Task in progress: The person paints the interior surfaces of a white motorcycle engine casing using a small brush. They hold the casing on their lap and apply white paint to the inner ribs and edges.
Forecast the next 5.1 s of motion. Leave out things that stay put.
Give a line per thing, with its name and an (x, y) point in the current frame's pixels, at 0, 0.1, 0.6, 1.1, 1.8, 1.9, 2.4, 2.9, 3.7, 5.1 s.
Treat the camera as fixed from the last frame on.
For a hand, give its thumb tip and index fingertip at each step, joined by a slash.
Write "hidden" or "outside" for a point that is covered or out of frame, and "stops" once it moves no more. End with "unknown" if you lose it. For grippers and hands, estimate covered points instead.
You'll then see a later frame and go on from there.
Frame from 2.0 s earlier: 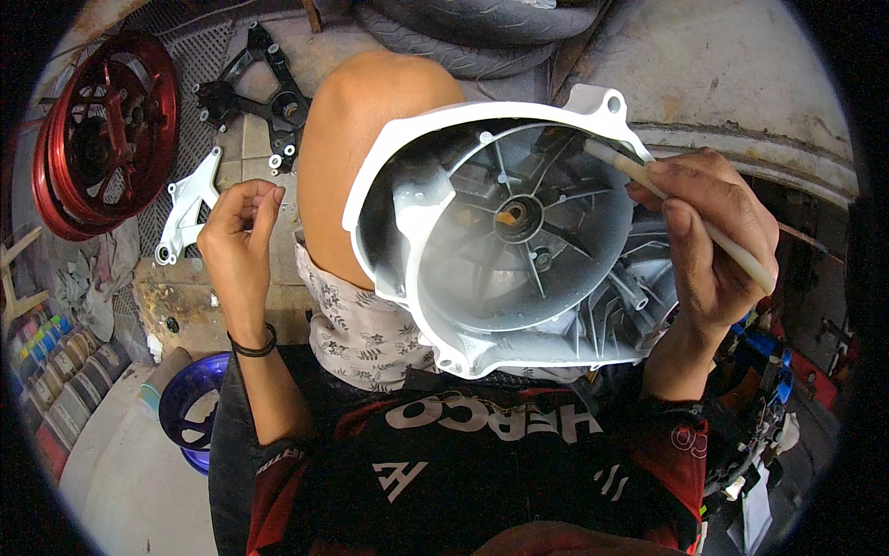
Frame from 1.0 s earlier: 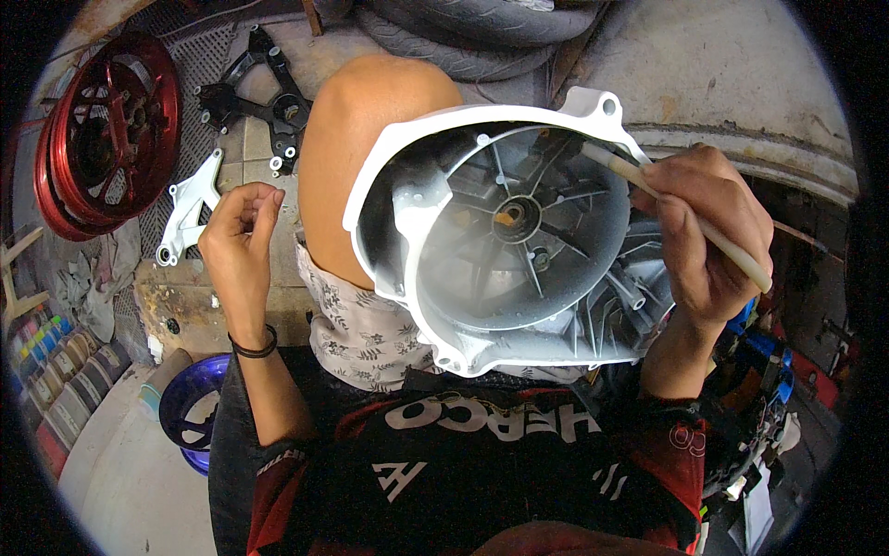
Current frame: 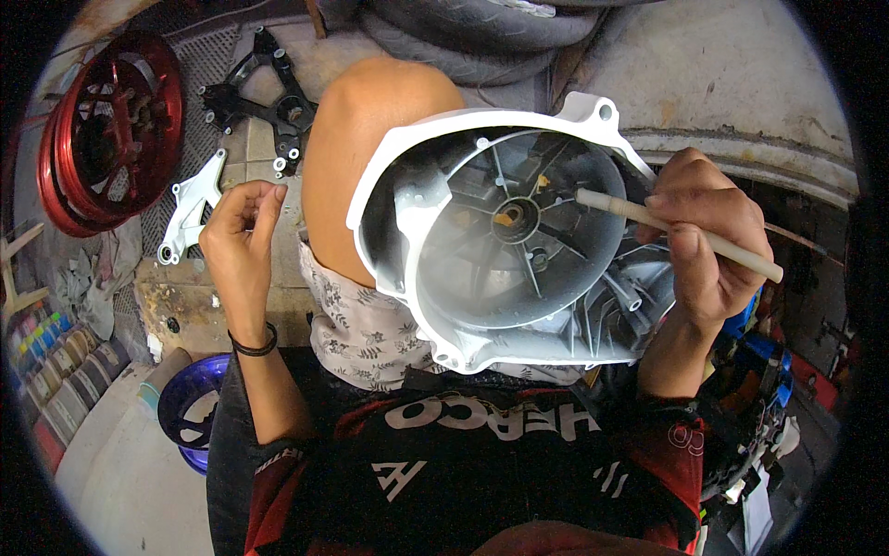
white motorcycle engine casing: (514, 243) (514, 243) (514, 243) (514, 243) (514, 243) (514, 243) (514, 243) (514, 243) (514, 243) (586, 260)
white-handled brush-like craft tool: (670, 231) (678, 240) (622, 381) (574, 397) (669, 268) (666, 248) (667, 212) (658, 206) (650, 209) (709, 380)
left hand: (276, 192)/(270, 193) (270, 194)/(263, 192) (247, 244)/(232, 224) (406, 383)/(389, 343) (286, 219)/(274, 210) (282, 206)/(274, 192) (277, 205)/(272, 192) (276, 202)/(274, 185) (273, 205)/(266, 194) (149, 61)/(144, 40)
right hand: (667, 231)/(660, 201) (685, 252)/(673, 219) (637, 432)/(623, 382) (584, 422)/(573, 386) (685, 292)/(675, 252) (676, 253)/(672, 225) (666, 208)/(665, 183) (652, 204)/(650, 180) (645, 204)/(643, 179) (707, 388)/(707, 365)

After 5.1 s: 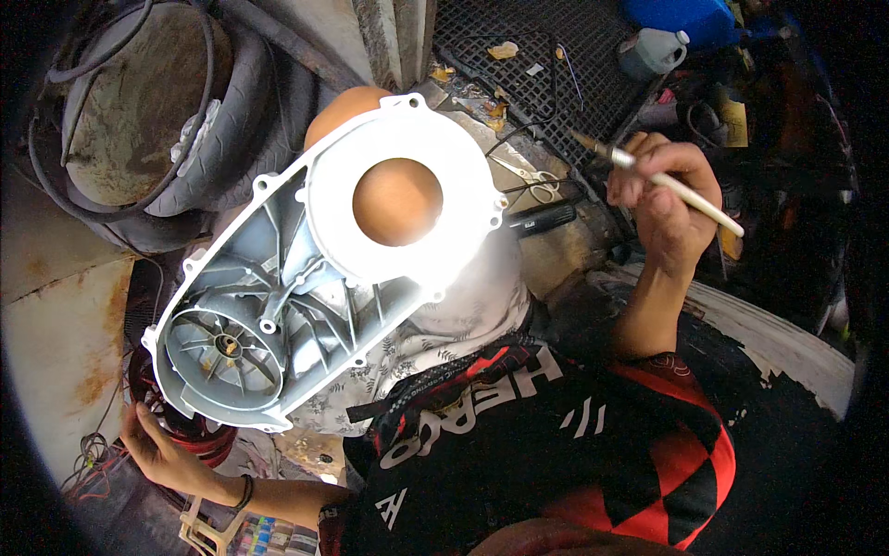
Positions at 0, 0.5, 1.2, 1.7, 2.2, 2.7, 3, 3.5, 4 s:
white motorcycle engine casing: (322, 271) (328, 274) (432, 138) (449, 139) (437, 131) (419, 115) (380, 126) (321, 179) (302, 197)
white-handled brush-like craft tool: (660, 179) (610, 242) (592, 265) (585, 253) (568, 228) (553, 209) (552, 211) (554, 199) (551, 180)
left hand: (138, 407)/(131, 401) (123, 369)/(121, 364) (124, 368)/(122, 359) (125, 363)/(123, 351) (128, 364)/(127, 355) (130, 363)/(133, 355) stops
right hand: (664, 199)/(637, 161) (551, 247)/(548, 231) (546, 277)/(538, 257) (542, 263)/(531, 247) (547, 247)/(526, 242) (551, 228)/(524, 229) (549, 231)/(523, 232) (553, 221)/(528, 225) (538, 222)/(514, 225)

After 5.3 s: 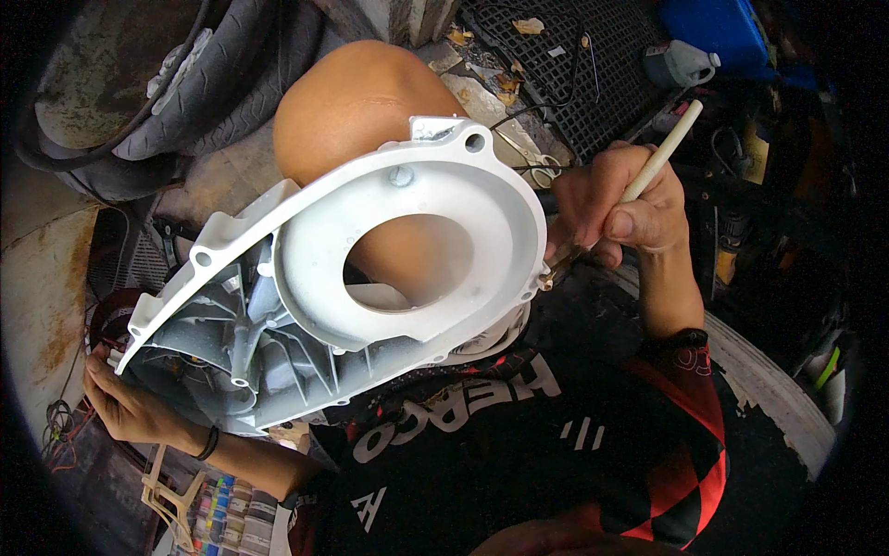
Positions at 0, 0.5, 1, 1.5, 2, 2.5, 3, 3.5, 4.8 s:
white motorcycle engine casing: (336, 285) (338, 286) (341, 290) (343, 306) (341, 302) (342, 304) (342, 309) (341, 309) (335, 297)
white-handled brush-like craft tool: (628, 192) (601, 184) (598, 181) (612, 209) (631, 213) (621, 218) (638, 243) (637, 241) hidden
right hand: (618, 220)/(588, 232) (608, 214)/(574, 233) (599, 225)/(569, 243) (588, 286)/(565, 289) (612, 265)/(586, 272) (600, 271)/(573, 280) (591, 307)/(572, 303) (580, 314)/(570, 308) (688, 177)/(663, 186)

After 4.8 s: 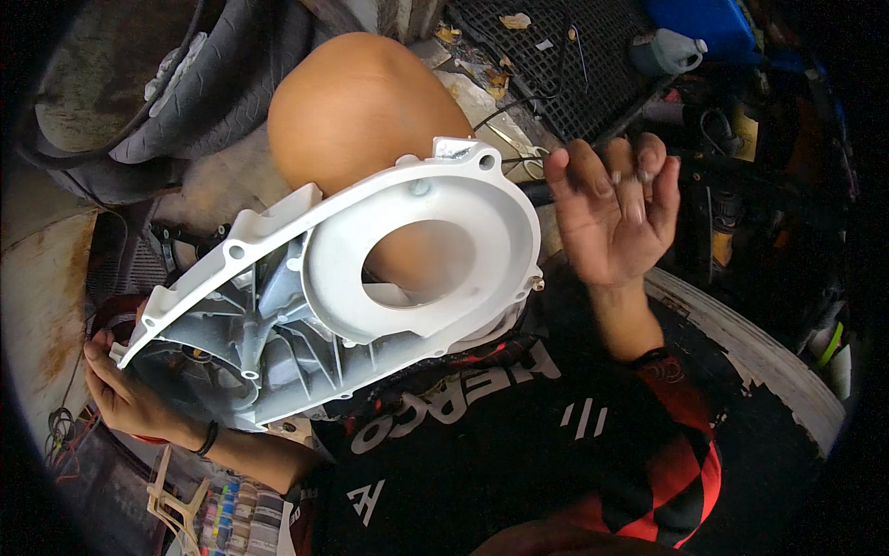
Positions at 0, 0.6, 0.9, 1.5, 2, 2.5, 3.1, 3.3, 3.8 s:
white motorcycle engine casing: (336, 292) (324, 263) (316, 250) (524, 307) (381, 197) (402, 185) (346, 218) (330, 239) (325, 269)
white-handled brush-like craft tool: hidden (677, 91) (662, 72) (672, 106) (679, 152) (692, 201) (691, 205) (685, 201) (726, 201)
left hand: (90, 349)/(91, 338) (84, 346)/(89, 330) (84, 344)/(92, 327) (89, 332)/(75, 317) (507, 253)/(555, 216) (507, 255)/(549, 217) (507, 239)/(536, 231) (528, 239)/(557, 234) (506, 351)/(549, 327)
right hand: (678, 157)/(654, 165) (686, 86)/(662, 39) (669, 63)/(643, 18) (672, 84)/(649, 43) (672, 135)/(657, 97) (679, 176)/(665, 135) (682, 188)/(666, 158) (671, 180)/(655, 154) (706, 213)/(665, 190)

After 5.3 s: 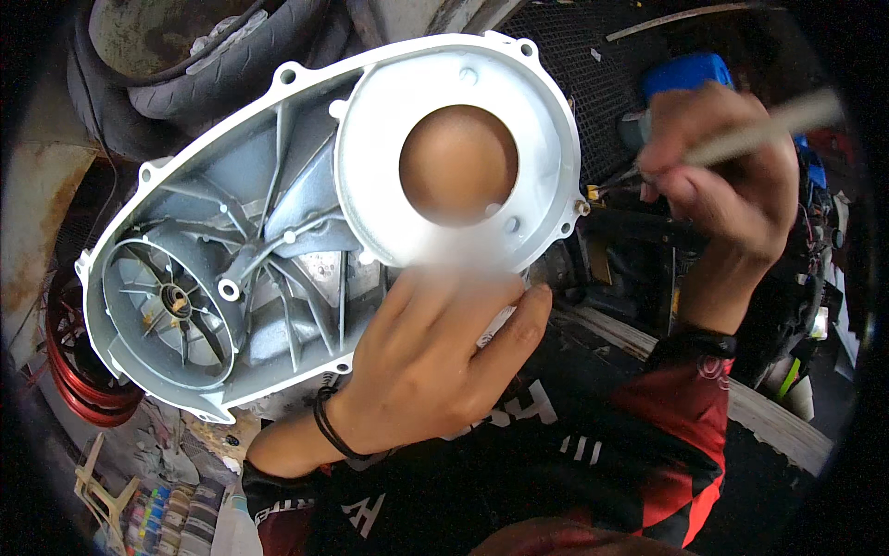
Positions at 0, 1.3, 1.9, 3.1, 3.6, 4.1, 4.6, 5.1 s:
white motorcycle engine casing: (326, 229) (318, 238) (318, 236) (283, 244) stops
white-handled brush-like craft tool: (722, 146) (507, 119) (471, 137) (455, 172) (442, 179) (437, 190) (431, 193) (389, 188)
left hand: (500, 321)/(532, 292) (506, 321)/(530, 291) (506, 318)/(530, 288) (470, 392)/(233, 267) (324, 388)/(199, 15) unknown
right hand: (675, 180)/(660, 139) (550, 207)/(558, 180) (507, 236)/(519, 198) (536, 236)/(536, 204) (548, 239)/(549, 198) (546, 223)/(549, 190) (528, 214)/(517, 175) (526, 216)/(534, 192)

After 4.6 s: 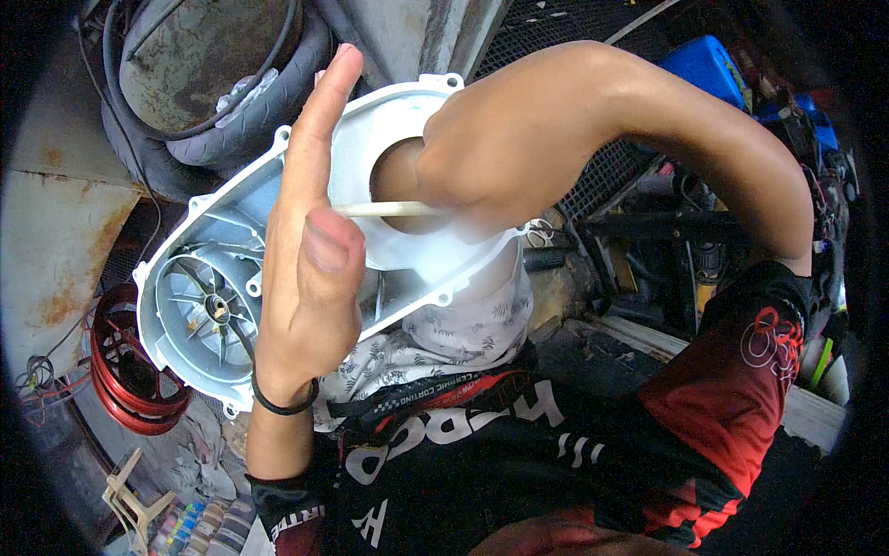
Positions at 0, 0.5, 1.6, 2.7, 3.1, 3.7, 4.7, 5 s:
white motorcycle engine casing: (354, 243) (354, 243) (301, 246) (337, 209) (326, 227) stops
white-handled brush-like craft tool: (403, 208) (371, 208) (650, 95) (515, 309) (488, 317) (426, 299) (424, 278) (447, 293)
right hand: (483, 215)/(474, 185) (481, 217)/(492, 197) (662, 78)/(635, 106) (459, 290)/(478, 281) (446, 305)/(462, 267) (430, 298)/(440, 243) (436, 284)/(443, 237) (456, 286)/(465, 250)

